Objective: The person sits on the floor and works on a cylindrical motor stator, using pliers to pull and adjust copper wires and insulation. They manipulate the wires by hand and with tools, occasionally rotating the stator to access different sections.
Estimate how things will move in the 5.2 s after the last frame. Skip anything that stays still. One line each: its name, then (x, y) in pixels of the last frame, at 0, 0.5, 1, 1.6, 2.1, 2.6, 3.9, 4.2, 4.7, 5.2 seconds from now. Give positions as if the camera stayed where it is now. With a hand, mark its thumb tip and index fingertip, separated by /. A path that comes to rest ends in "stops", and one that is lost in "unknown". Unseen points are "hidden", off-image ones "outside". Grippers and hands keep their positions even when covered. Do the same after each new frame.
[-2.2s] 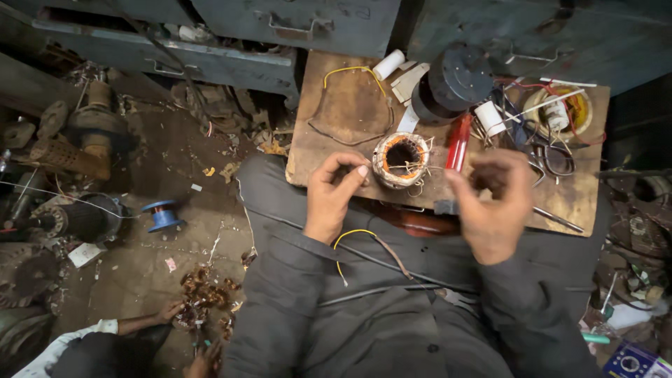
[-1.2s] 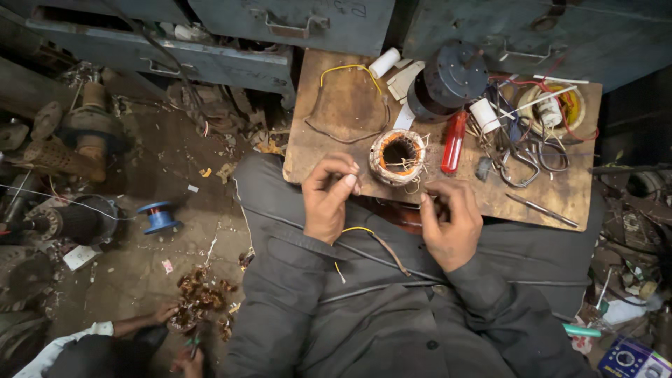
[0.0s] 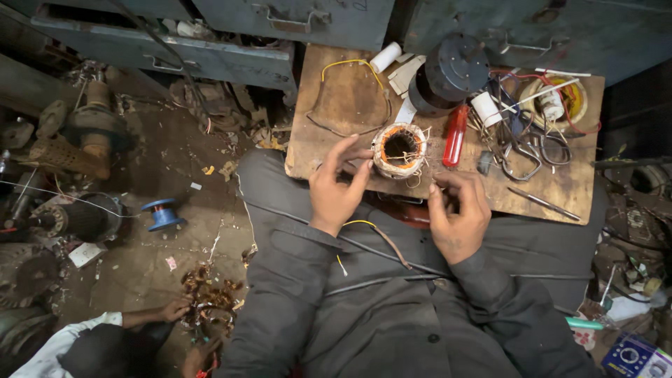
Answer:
left hand: (368, 163)/(354, 135) (374, 160)/(356, 138) (361, 156)/(353, 139) (374, 157)/(366, 153) (374, 156)/(371, 153) (376, 163)/(375, 148) (390, 196)/(389, 172) (376, 148)/(376, 134) (379, 147)/(370, 140) (365, 145)/(358, 135)
right hand: (434, 188)/(443, 178) (434, 187)/(441, 178) (432, 189)/(438, 179) (429, 190)/(434, 180) (430, 192)/(434, 181) (431, 192)/(435, 182) (421, 144)/(416, 141) (548, 144)/(575, 114) (468, 222)/(494, 196) (462, 228)/(487, 204)

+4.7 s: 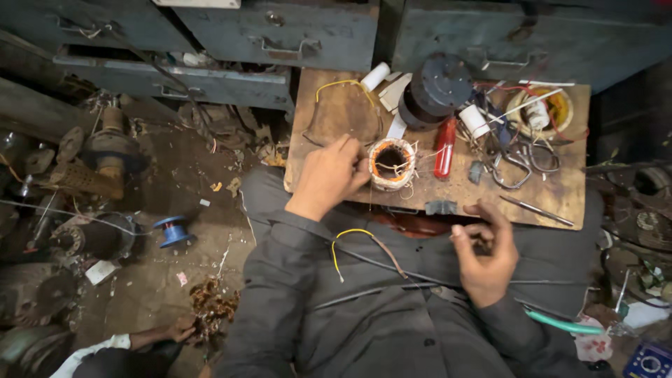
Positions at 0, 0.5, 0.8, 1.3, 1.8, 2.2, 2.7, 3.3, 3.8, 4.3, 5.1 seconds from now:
pliers with teal handles: (520, 313) (520, 313) (520, 313) (520, 313) (520, 313) (520, 313) (520, 313) (504, 331) (453, 270) (341, 216) (362, 210)
left hand: (366, 162)/(357, 156) (352, 160)/(345, 152) (361, 166)/(362, 157) (361, 165)/(363, 153) (363, 166)/(356, 159) (363, 165)/(359, 154) (332, 154)/(337, 151) (285, 163)/(277, 153) (359, 171)/(353, 165) (355, 161)/(352, 162) (333, 155)/(332, 135)
right hand: (456, 230)/(480, 204) (450, 237)/(472, 212) (449, 238)/(470, 213) (437, 238)/(455, 213) (438, 238)/(456, 214) (452, 251)/(464, 231) (477, 323)/(488, 305) (494, 336)/(499, 318) (471, 292)/(458, 269) (397, 244)/(368, 221) (393, 240)/(378, 218)

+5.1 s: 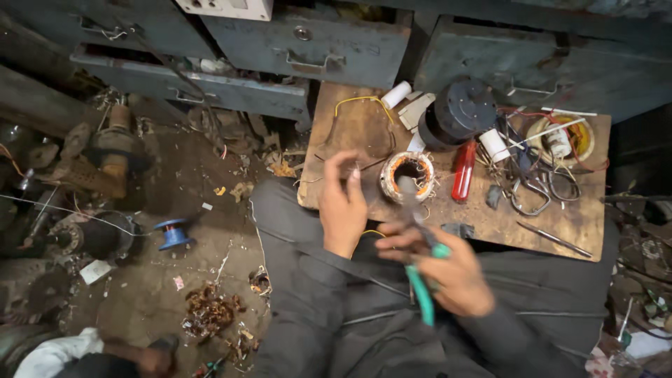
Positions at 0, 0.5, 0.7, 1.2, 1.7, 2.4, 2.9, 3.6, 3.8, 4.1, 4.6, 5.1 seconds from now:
cylindrical motor stator with copper windings: (407, 178) (405, 179) (411, 183) (428, 205) (428, 213) (428, 212) (427, 211) (429, 209) (428, 211) (419, 211) (417, 212) (412, 210)
pliers with teal handles: (420, 246) (495, 196) (494, 196) (489, 218) stops
left hand: (357, 173)/(358, 154) (411, 213)/(381, 150) (415, 211)/(393, 152) (429, 222)/(400, 198) (434, 232)/(396, 204) (433, 231)/(401, 203) (432, 231)/(404, 193) (428, 232)/(413, 191) (432, 234)/(407, 195) (430, 236)/(388, 190) (431, 238)/(389, 192) (428, 235)/(381, 187)
right hand: (417, 265)/(403, 241) (490, 213)/(506, 195) (477, 210)/(495, 186) (449, 270)/(459, 246) (423, 259)/(434, 229) (430, 250)/(429, 238) (446, 257)/(448, 244) (480, 229)/(477, 219) (461, 238)/(463, 220) (469, 232)/(467, 230) (455, 232)/(453, 228) (470, 226)/(474, 211)

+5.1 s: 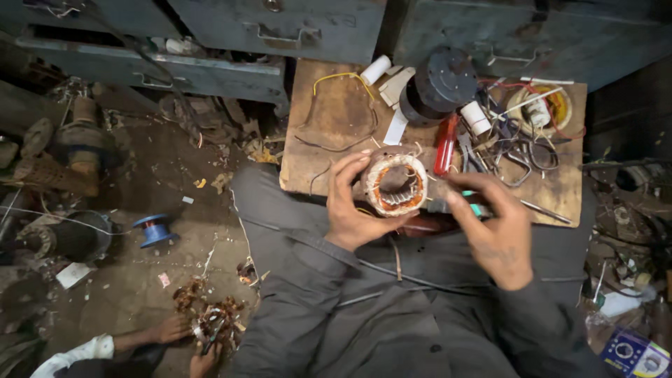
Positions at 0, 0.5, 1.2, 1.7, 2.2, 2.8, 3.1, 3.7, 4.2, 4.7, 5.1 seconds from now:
cylindrical motor stator with copper windings: (395, 183) (399, 186) (412, 194) (413, 196) (420, 197) (419, 196) (413, 195) (408, 196) (424, 199) stops
left hand: (412, 208)/(362, 161) (413, 212)/(369, 169) (422, 218)/(383, 184) (418, 218)/(389, 188) (419, 219)/(402, 184) (419, 224)/(398, 176) (419, 226)/(390, 169) (421, 236)/(389, 164) (429, 254)/(403, 166) (435, 240)/(392, 169) (436, 233)/(390, 170)
right hand: (453, 197)/(457, 181) (497, 184)/(513, 165) (448, 219)/(449, 210) (484, 204)/(489, 191) (440, 203)/(463, 195) (524, 208)/(513, 218) (602, 200)/(599, 189) (444, 222)/(453, 207) (448, 226)/(462, 208) (424, 244)/(447, 235) (441, 231)/(454, 230)

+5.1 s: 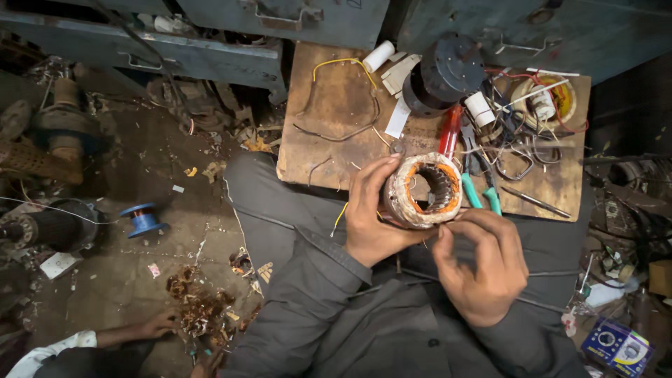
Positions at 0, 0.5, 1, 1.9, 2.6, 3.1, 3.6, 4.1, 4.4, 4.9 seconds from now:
cylindrical motor stator with copper windings: (422, 192) (422, 190) (422, 193) (424, 197) (427, 208) (435, 211) (436, 223) (444, 222) (460, 216) (484, 200)
left hand: (437, 224)/(392, 160) (438, 223)/(393, 159) (439, 224)/(401, 165) (443, 233)/(403, 166) (439, 241)/(421, 175) (443, 243)/(430, 177) (440, 259)/(447, 191) (451, 265)/(441, 184) (466, 269)/(446, 181) (480, 213)/(470, 174)
right hand: (444, 223)/(457, 222) (443, 224)/(457, 222) (444, 227)/(470, 211) (474, 229)/(486, 224) (469, 232)/(460, 214) (461, 228)/(471, 217) (491, 232)/(498, 210) (480, 254)/(506, 232) (493, 270)/(544, 203) (499, 233)/(481, 172)

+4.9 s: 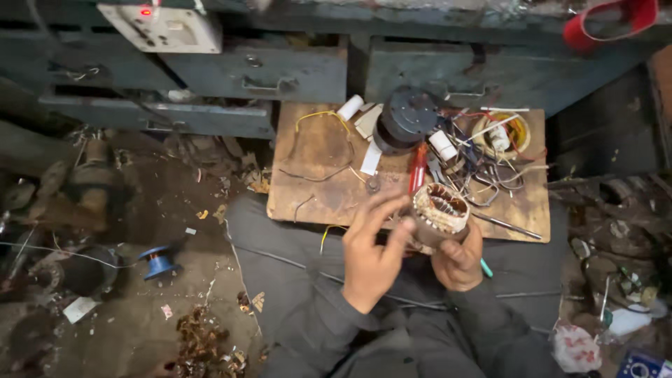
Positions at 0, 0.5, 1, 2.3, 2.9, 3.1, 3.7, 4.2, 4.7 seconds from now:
left hand: (419, 225)/(405, 193) (433, 226)/(432, 213) (415, 222)/(411, 219) (403, 212)/(394, 204) (429, 227)/(418, 219) (423, 224)/(416, 219) (420, 220)/(412, 217) (422, 220)/(415, 209) (409, 216)/(406, 211)
right hand: (448, 245)/(438, 194) (449, 256)/(452, 195) (435, 254)/(444, 194) (454, 259)/(436, 202) (441, 258)/(450, 192) (440, 260)/(452, 192) (432, 255)/(447, 193) (435, 254)/(456, 190) (426, 253)/(451, 193)

